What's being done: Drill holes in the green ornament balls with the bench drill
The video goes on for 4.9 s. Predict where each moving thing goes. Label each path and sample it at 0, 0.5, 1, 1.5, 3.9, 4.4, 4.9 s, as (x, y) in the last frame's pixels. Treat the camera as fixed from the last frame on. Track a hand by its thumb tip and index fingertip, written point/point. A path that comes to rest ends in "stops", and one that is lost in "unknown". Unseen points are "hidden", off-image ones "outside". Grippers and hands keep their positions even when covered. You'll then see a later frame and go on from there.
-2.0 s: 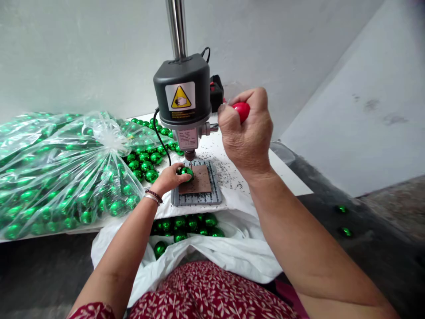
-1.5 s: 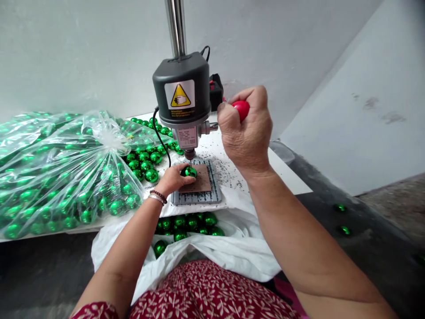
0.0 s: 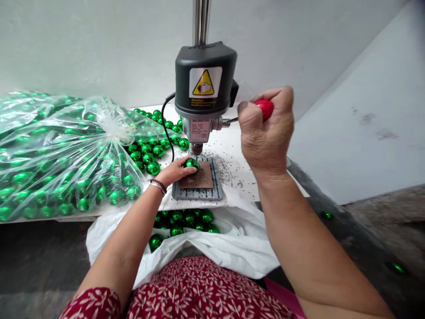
drill lever with red knob: (263, 110) (264, 112) (265, 119) (261, 129) (267, 108) (266, 112) (266, 75)
green ornament ball: (153, 168) (153, 168) (153, 168) (153, 168) (153, 167) (172, 166) (188, 169)
left hand: (196, 170)/(197, 162) (203, 176)/(199, 160) (202, 176)/(198, 162) (203, 177)/(198, 163) (158, 171)/(156, 163) (169, 163)/(172, 156) (192, 174)/(187, 163)
right hand: (242, 106)/(254, 107) (245, 108)/(254, 110) (248, 113)/(255, 120) (244, 126)/(244, 131) (247, 102)/(252, 106) (247, 103)/(251, 106) (247, 70)/(257, 80)

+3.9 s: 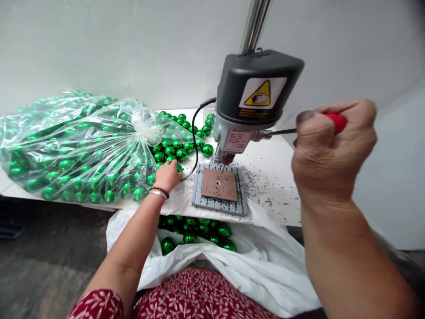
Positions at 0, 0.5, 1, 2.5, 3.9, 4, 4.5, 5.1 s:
drill lever with red knob: (334, 123) (333, 128) (337, 85) (335, 73) (323, 151) (317, 157) (301, 173) (339, 96)
green ornament ball: (176, 169) (198, 172) (213, 177) (219, 176) (222, 179) (221, 179) (221, 180) (214, 192)
left hand: (179, 174)/(178, 166) (195, 168)/(197, 161) (216, 183)/(211, 170) (222, 184)/(218, 170) (224, 189)/(224, 174) (224, 189)/(224, 175) (225, 189)/(224, 178) (216, 205)/(218, 185)
right hand: (305, 114)/(310, 119) (308, 116)/(310, 120) (309, 78)/(324, 91) (313, 64)/(330, 79) (299, 143)/(302, 149) (296, 147)/(299, 153) (284, 164)/(285, 165) (312, 90)/(315, 99)

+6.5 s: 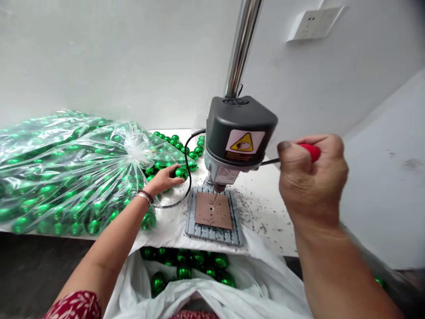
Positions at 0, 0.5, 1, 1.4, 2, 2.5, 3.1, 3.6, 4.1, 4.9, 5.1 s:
drill lever with red knob: (309, 152) (309, 154) (307, 154) (307, 154) (310, 163) (302, 192) (288, 211) (310, 156) (308, 156) (309, 164) (308, 165)
green ornament ball: (181, 174) (200, 199) (205, 202) (209, 201) (212, 204) (212, 204) (213, 203) (211, 206) (183, 279) hidden hidden
green ornament ball: hidden (170, 188) (170, 188) (170, 188) (170, 188) (170, 188) (170, 188) (170, 188) (168, 189) (202, 205) (206, 202)
left hand: (184, 181)/(183, 168) (203, 206)/(201, 193) (209, 210)/(207, 198) (212, 210)/(209, 195) (219, 215)/(214, 196) (219, 216)/(214, 198) (218, 215)/(213, 199) (217, 220)/(213, 200) (173, 191)/(172, 185) (205, 201)/(204, 196) (208, 201)/(205, 193)
right hand: (284, 143)/(289, 148) (284, 144)/(290, 150) (284, 142)/(287, 148) (285, 140)/(289, 148) (286, 151)/(296, 158) (282, 181)/(288, 185) (270, 198)/(275, 199) (289, 151)/(290, 157) (280, 146)/(291, 151) (285, 154)/(294, 159) (283, 152)/(293, 160)

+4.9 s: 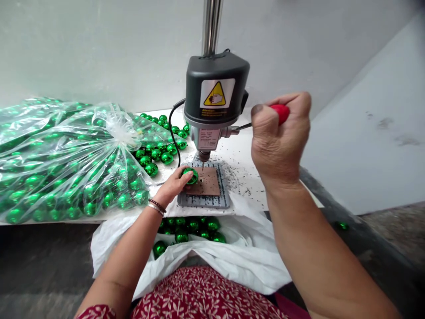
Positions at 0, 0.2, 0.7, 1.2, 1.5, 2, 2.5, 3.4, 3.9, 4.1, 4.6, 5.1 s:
drill lever with red knob: (279, 113) (278, 114) (277, 114) (277, 114) (277, 115) (273, 138) (269, 148) (256, 169) (277, 112) (277, 115) (276, 121) (274, 120)
green ornament ball: (190, 176) (194, 174) (198, 174) (199, 174) (202, 176) (201, 177) (201, 177) (202, 177) (199, 197) (201, 203) stops
green ornament ball: (151, 170) (151, 170) (151, 170) (151, 170) (151, 170) (151, 170) (151, 170) (151, 170) (151, 170) (151, 170) (158, 173) (195, 184)
left hand: (193, 173)/(193, 170) (196, 172)/(194, 167) (202, 175)/(198, 166) (202, 177)/(198, 169) (205, 182)/(202, 170) (206, 183)/(204, 171) (206, 184)/(203, 172) (207, 184)/(203, 173) (203, 206)/(202, 190) (193, 201)/(194, 188) (162, 176)/(159, 169) (201, 185)/(196, 170)
right hand: (257, 107)/(266, 111) (256, 105)/(265, 112) (257, 104)/(262, 112) (257, 103)/(266, 112) (259, 104)/(264, 113) (254, 131)/(262, 136) (254, 139)/(259, 143) (244, 158)/(250, 158) (255, 106)/(263, 112) (255, 108)/(264, 112) (255, 111)/(262, 117) (253, 113)/(263, 118)

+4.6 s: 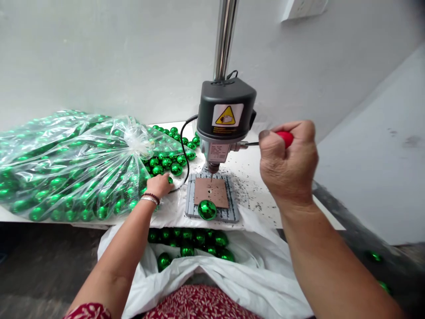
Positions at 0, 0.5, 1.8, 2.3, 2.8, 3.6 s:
drill lever with red knob: (284, 139) (283, 137) (274, 101) stops
green ornament ball: (167, 181) (204, 194) (186, 312) (191, 279) (180, 264) (174, 295)
white woven sack: (201, 264) (201, 264) (201, 264) (201, 264) (201, 264) (196, 284)
left hand: (171, 184)/(168, 178) (210, 195)/(205, 180) (187, 302)/(186, 293) (199, 283)/(199, 279) (184, 264)/(182, 250) (177, 294)/(177, 269)
right hand: (264, 130)/(271, 135) (262, 130)/(272, 136) (280, 214)/(318, 192) outside/(287, 315) (322, 315)/(322, 307) (233, 285)/(232, 281)

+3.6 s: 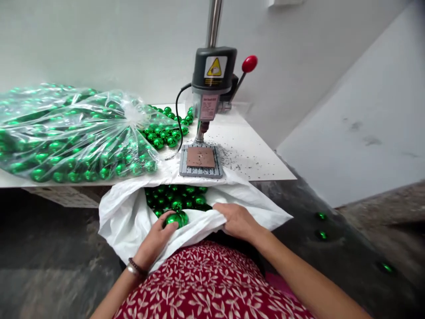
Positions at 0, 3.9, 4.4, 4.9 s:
green ornament ball: (173, 222) (198, 150) (200, 151) (202, 153)
white woven sack: (189, 226) hidden (208, 226) (206, 218)
left hand: (175, 221)/(174, 212) (203, 150)/(198, 147) (204, 154)/(199, 145) (206, 158)/(203, 147)

